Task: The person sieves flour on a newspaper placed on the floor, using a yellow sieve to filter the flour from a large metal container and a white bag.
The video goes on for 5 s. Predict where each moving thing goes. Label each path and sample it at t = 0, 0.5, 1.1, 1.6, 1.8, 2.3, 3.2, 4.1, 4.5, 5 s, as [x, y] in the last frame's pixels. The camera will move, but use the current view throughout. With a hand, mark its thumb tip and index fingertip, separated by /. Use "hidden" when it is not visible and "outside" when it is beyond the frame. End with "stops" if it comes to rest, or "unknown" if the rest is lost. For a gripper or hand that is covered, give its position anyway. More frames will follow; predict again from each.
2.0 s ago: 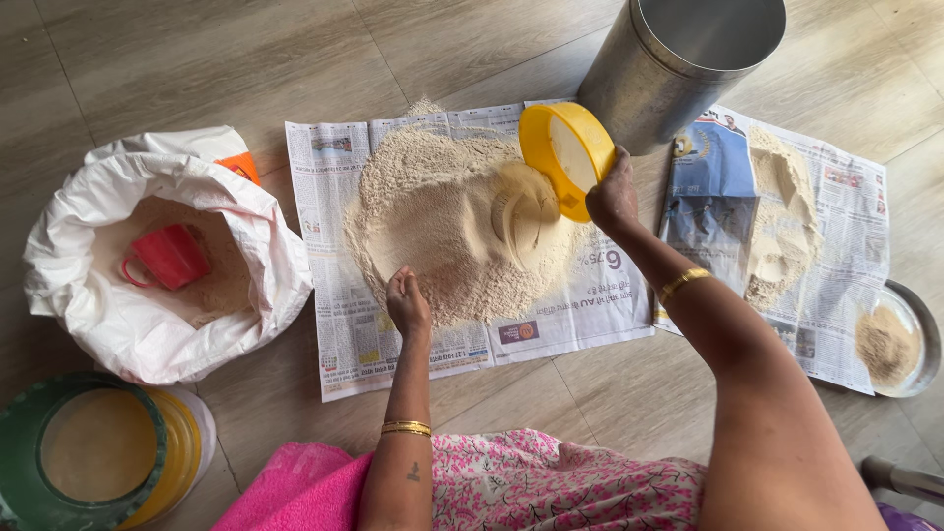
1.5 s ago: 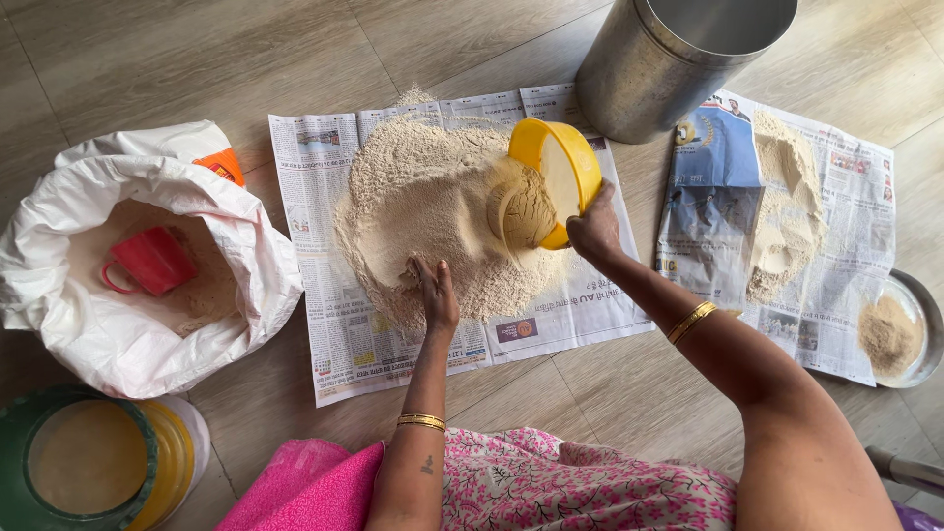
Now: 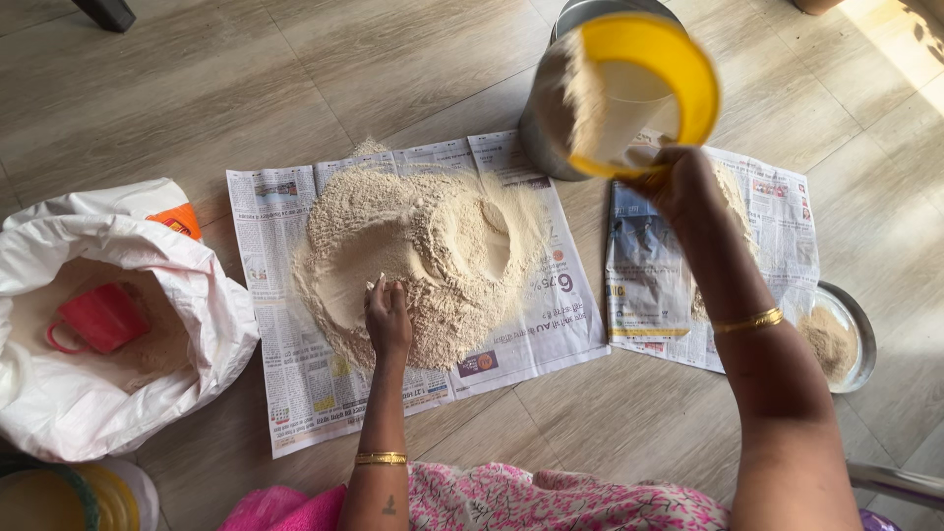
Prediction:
yellow plastic sieve: [631, 97] [699, 22] [668, 19] [510, 95] [456, 178] [475, 208] [507, 198] [698, 18] [624, 27] [631, 45]
left hand: [394, 284]/[378, 280] [400, 295]/[385, 290] [402, 309]/[387, 300] [410, 317]/[398, 312] [414, 321]/[387, 305] [416, 318]/[375, 305] [407, 338]/[375, 320] [403, 345]/[375, 328] stops
right hand: [655, 157]/[660, 140] [702, 72]/[751, 38] [697, 67]/[720, 8] [557, 148]/[571, 100] [511, 194]/[501, 162] [513, 232]/[521, 197] [546, 237]/[548, 213] [695, 74]/[731, 67] [660, 78]/[672, 27] [641, 99]/[695, 63]

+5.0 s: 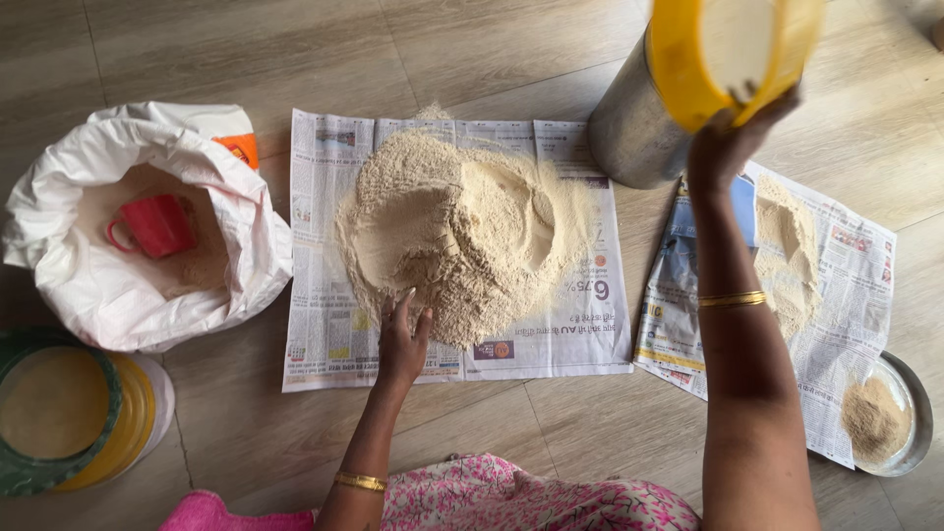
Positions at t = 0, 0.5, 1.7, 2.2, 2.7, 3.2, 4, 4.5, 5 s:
yellow plastic sieve: [735, 53] [450, 163] [554, 197] [691, 111] [801, 38] [744, 43] [585, 216] [559, 244] [540, 247]
left hand: [429, 311]/[407, 292] [430, 316]/[408, 297] [426, 313]/[406, 296] [427, 313]/[408, 296] [426, 316]/[409, 300] [425, 311]/[408, 297] [423, 309]/[409, 295] [427, 273]/[399, 264] [453, 234]/[420, 225]
right hand: [732, 114]/[803, 84] [510, 171]/[488, 141] [586, 240]/[592, 215] [701, 181]/[712, 160] [788, 96]/[864, 62] [771, 90]/[799, 33] [605, 261]/[629, 232] [563, 294]/[600, 274] [540, 299]/[574, 277]

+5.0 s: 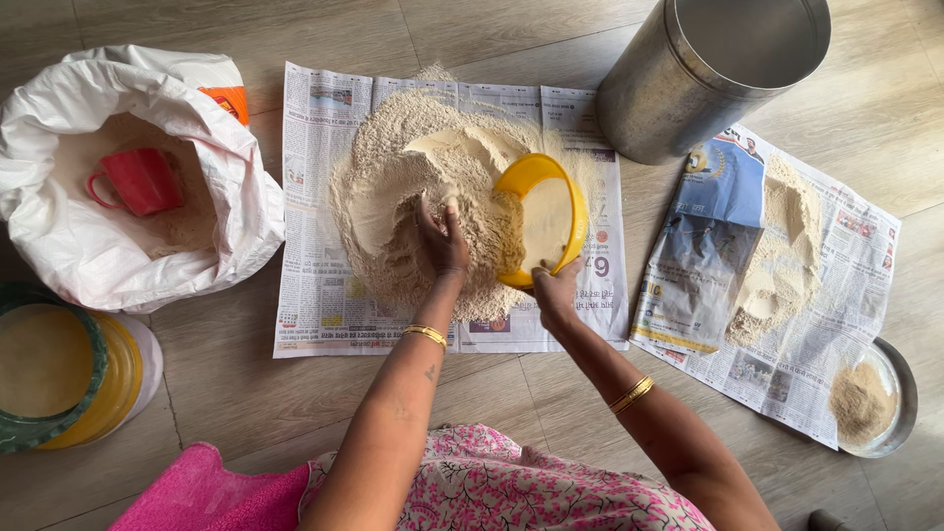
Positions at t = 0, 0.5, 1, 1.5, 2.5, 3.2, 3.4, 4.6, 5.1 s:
yellow plastic sieve: [538, 221] [549, 216] [675, 131] [829, 7] [813, 14] [524, 137] [501, 168] [656, 109] [831, 26]
left hand: [449, 205]/[415, 195] [482, 197]/[471, 182] [417, 231]/[403, 222] [427, 236]/[415, 224] [412, 236]/[398, 228] [406, 239]/[368, 229] [415, 227]/[380, 217] [446, 235]/[413, 241] [450, 235]/[422, 229]
right hand: [537, 275]/[573, 252] [561, 265]/[571, 250] [679, 204]/[672, 183] [810, 60]/[855, 44] [820, 66]/[884, 44] [561, 185]/[575, 148] [540, 217]/[553, 175] [658, 185]/[657, 170] [822, 57]/[907, 21]

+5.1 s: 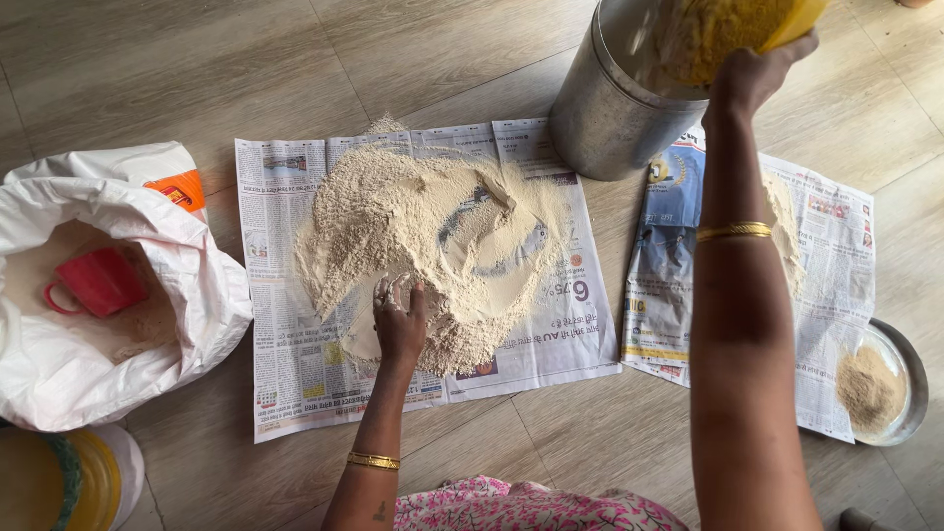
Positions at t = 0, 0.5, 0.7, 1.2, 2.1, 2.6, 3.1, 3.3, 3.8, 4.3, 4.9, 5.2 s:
yellow plastic sieve: [745, 32] [664, 31] [684, 29] [522, 88] [346, 196] [391, 231] [492, 235] [552, 264] [521, 294] [547, 263] [482, 253] [493, 256]
left hand: [417, 287]/[390, 282] [417, 287]/[402, 283] [410, 283]/[395, 281] [412, 296]/[406, 314] [399, 322]/[387, 311] [392, 324]/[376, 312] [398, 319]/[369, 309] [410, 325]/[369, 320] [446, 311]/[399, 315] [516, 279]/[487, 245] [395, 263]/[375, 260] [446, 246]/[453, 274]
right hand: [742, 62]/[814, 18] [701, 74]/[713, 16] [720, 71]/[732, 10] [584, 134]/[597, 97] [371, 222]/[349, 198] [424, 247]/[396, 233] [536, 273]/[543, 233] [579, 311]/[604, 276] [537, 354]/[562, 323] [546, 314]/[571, 291] [508, 309]/[529, 273] [506, 306]/[521, 281]

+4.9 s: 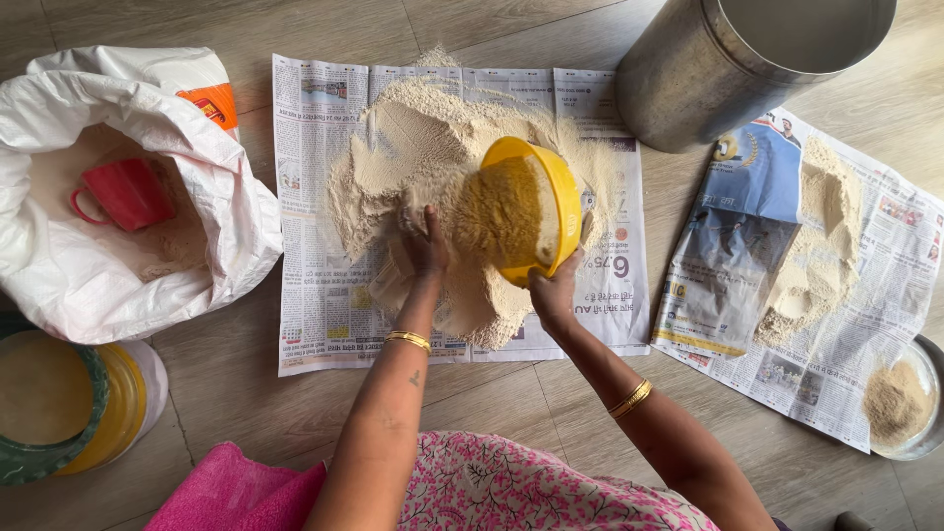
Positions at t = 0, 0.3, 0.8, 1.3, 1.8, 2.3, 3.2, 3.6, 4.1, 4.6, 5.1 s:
yellow plastic sieve: [522, 211] [531, 216] [556, 222] [710, 96] outside outside [639, 3] [469, 104] [481, 190] [574, 143] [530, 191]
left hand: [427, 206]/[405, 200] [483, 197]/[485, 227] [478, 214]/[477, 191] [442, 253]/[444, 230] [455, 258]/[439, 243] [455, 252]/[444, 250] [445, 249]/[435, 258] [423, 253]/[415, 241] [417, 244]/[394, 237] [391, 213]/[350, 200] [423, 186]/[394, 168]
right hand: [539, 275]/[567, 240] [537, 271]/[556, 247] [564, 275]/[557, 260] [704, 187]/[700, 171] [883, 24]/outside [852, 24]/outside [699, 51]/[687, 29] [522, 132]/[508, 91] [527, 210]/[531, 177] [599, 201]/[621, 163] [530, 257]/[573, 213]

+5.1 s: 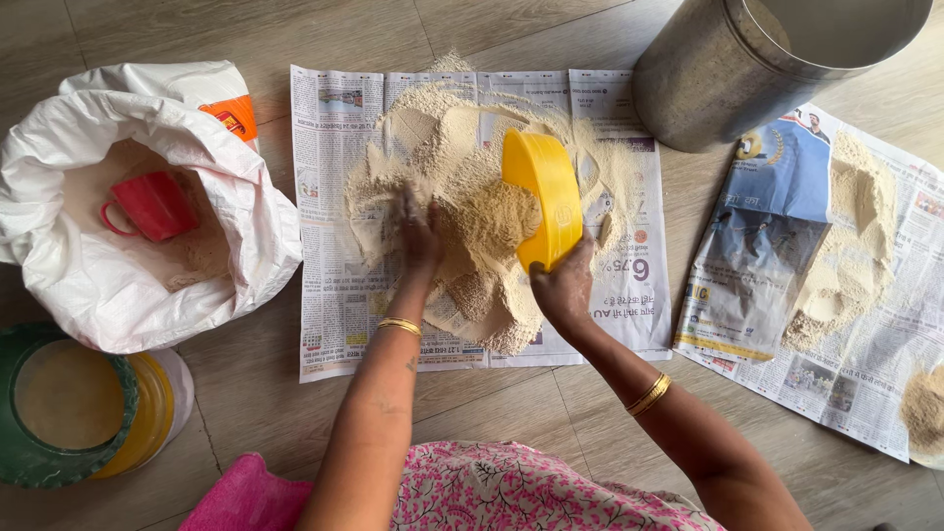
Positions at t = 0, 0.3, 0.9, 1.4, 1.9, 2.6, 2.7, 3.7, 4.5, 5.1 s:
yellow plastic sieve: [540, 201] [539, 206] [610, 205] [555, 238] [613, 198] outside outside [683, 115] [786, 218] [778, 246]
left hand: [433, 199]/[404, 181] [483, 194]/[471, 178] [465, 263]/[414, 251] [511, 227]/[486, 214] [506, 222]/[486, 203] [473, 253]/[432, 240] [472, 251]/[428, 240] [464, 255]/[447, 224] [489, 275]/[463, 235] [518, 274]/[508, 231]
right hand: [542, 267]/[584, 222] [536, 264]/[574, 234] [614, 258]/[648, 229] [563, 294]/[594, 264] [619, 255]/[633, 234] [908, 28]/outside [891, 35]/outside [727, 182]/[761, 149] [786, 269]/[808, 284] [543, 245]/[526, 228]

